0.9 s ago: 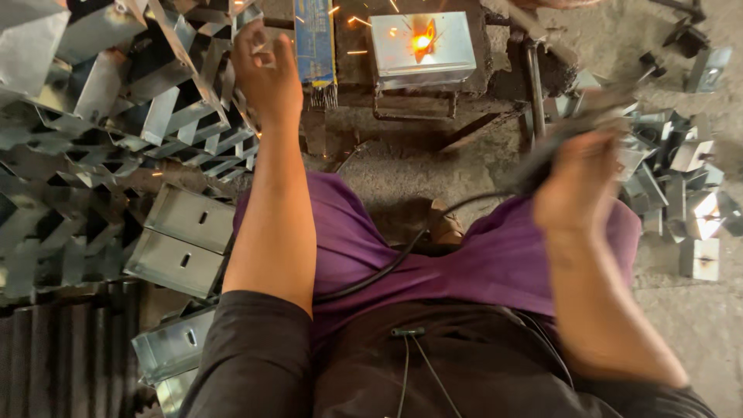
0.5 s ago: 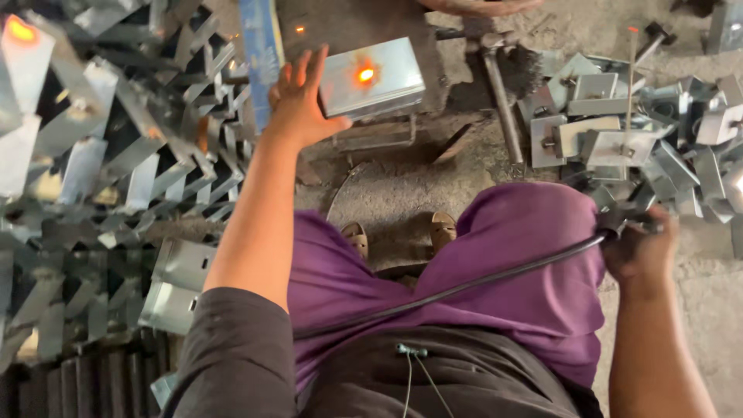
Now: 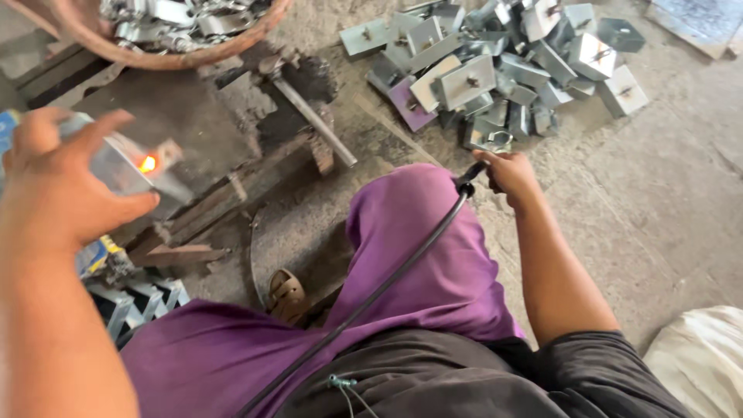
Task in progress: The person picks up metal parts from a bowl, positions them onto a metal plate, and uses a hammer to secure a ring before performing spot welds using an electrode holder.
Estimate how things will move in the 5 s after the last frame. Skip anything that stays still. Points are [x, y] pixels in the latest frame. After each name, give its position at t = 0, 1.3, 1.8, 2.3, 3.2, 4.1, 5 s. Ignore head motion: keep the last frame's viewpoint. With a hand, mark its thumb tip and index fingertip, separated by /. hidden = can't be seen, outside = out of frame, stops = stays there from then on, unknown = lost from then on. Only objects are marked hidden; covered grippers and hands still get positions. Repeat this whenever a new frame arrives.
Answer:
shiny metal box plate with weld spot: [122, 165] hidden hidden hidden [454, 51] stops
black electrode holder with cable: [482, 170] hidden hidden hidden [499, 164] [499, 164] hidden
slotted metal box plate: hidden hidden outside outside [205, 191] [218, 207] [218, 207]
left hand: [153, 199]/[121, 124] outside outside outside [241, 212]/[228, 196] [270, 39]/[251, 26] [151, 167]/[155, 169]

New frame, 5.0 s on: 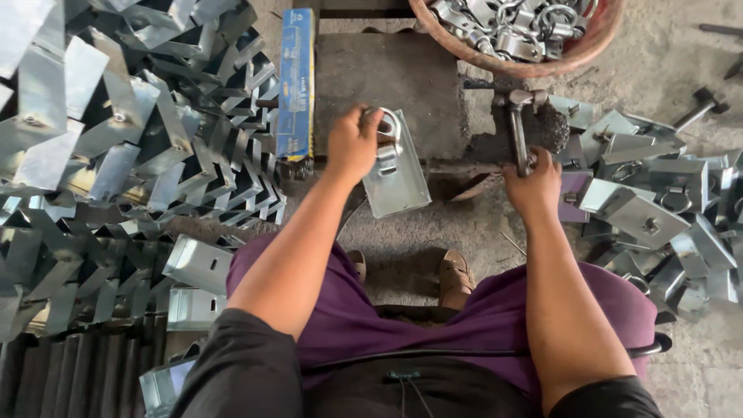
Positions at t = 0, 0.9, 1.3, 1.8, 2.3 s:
metal-handled hammer: [518, 130] [513, 105] [678, 249] [584, 157] [460, 164]
left hand: [381, 109]/[377, 110] [385, 122]/[380, 119] [385, 115]/[382, 110] [376, 121]/[373, 108] [377, 126]/[373, 115]
right hand: [508, 167]/[533, 147] [508, 164]/[503, 174] [652, 275]/[626, 229] [534, 254]/[518, 219] [471, 205]/[478, 198]

